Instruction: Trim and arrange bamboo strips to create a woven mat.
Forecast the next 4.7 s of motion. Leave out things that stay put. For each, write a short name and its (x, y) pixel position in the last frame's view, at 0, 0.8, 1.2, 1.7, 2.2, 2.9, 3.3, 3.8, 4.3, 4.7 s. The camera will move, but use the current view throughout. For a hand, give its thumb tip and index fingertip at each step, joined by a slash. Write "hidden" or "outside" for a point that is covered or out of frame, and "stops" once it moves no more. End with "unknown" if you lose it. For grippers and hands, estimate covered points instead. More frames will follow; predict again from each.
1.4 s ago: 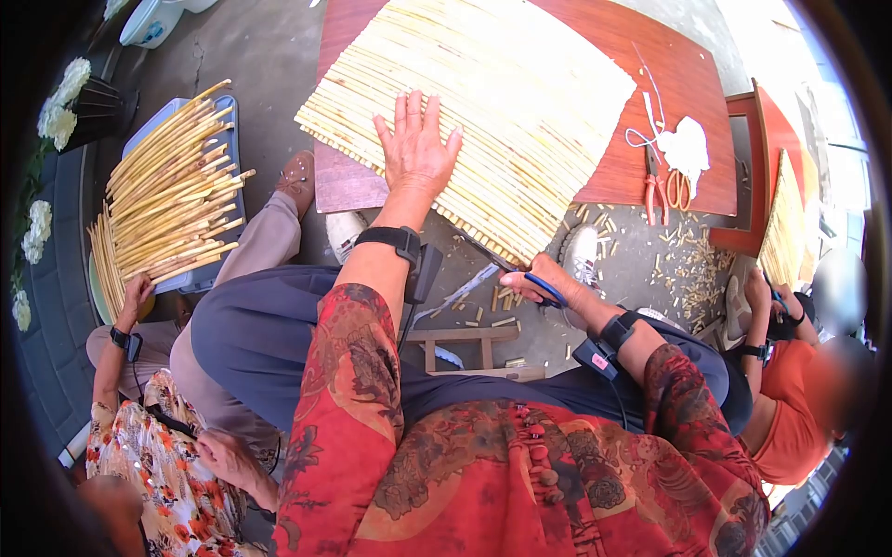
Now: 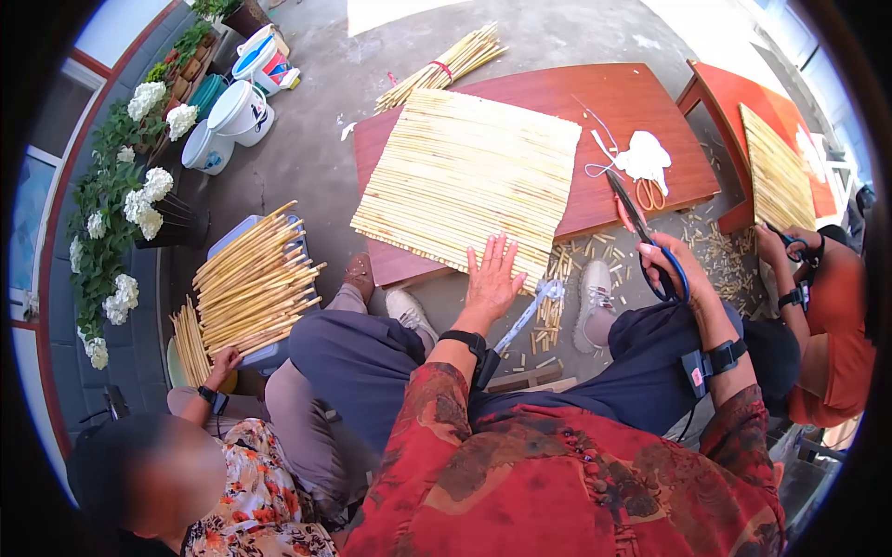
woven bamboo mat: (468, 178) (476, 184) (463, 182) (473, 202) (481, 197) (441, 208) (447, 197) (460, 201) (465, 200) (469, 196)
blue-handled scissors: (645, 237) (629, 259) (602, 277) (585, 302) (569, 296) (561, 291) (578, 272) (578, 276) (583, 283) (589, 282)
left hand: (523, 274)/(513, 242) (490, 269)/(494, 276) (491, 266)/(501, 269) (499, 294)/(503, 297) (479, 278)/(484, 277) (379, 273)/(356, 272) (508, 243)/(487, 213) (510, 288)/(500, 234) (465, 298)/(488, 253) (492, 220)/(477, 192)
right hand: (640, 245)/(644, 258) (618, 270)/(624, 281) (597, 290)/(605, 309) (570, 305)/(578, 316) (548, 304)/(555, 311) (548, 293)/(551, 301) (566, 278)/(566, 286) (566, 276)/(565, 283) (571, 277)/(571, 283) (575, 280)/(577, 284)

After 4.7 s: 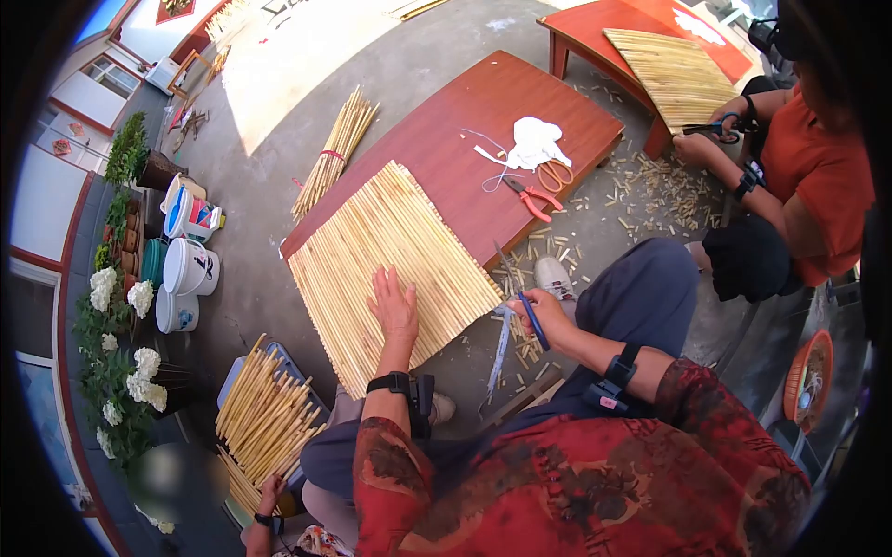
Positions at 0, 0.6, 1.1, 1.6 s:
blue-handled scissors: (523, 295) (526, 313) (525, 316) (519, 317)
left hand: (414, 282)/(390, 264) (431, 275)/(406, 258) (430, 274)/(406, 257) unknown
right hand: (507, 302)/(514, 302) (512, 310)/(520, 324) (514, 316)/(521, 332) (507, 325)/(517, 320)

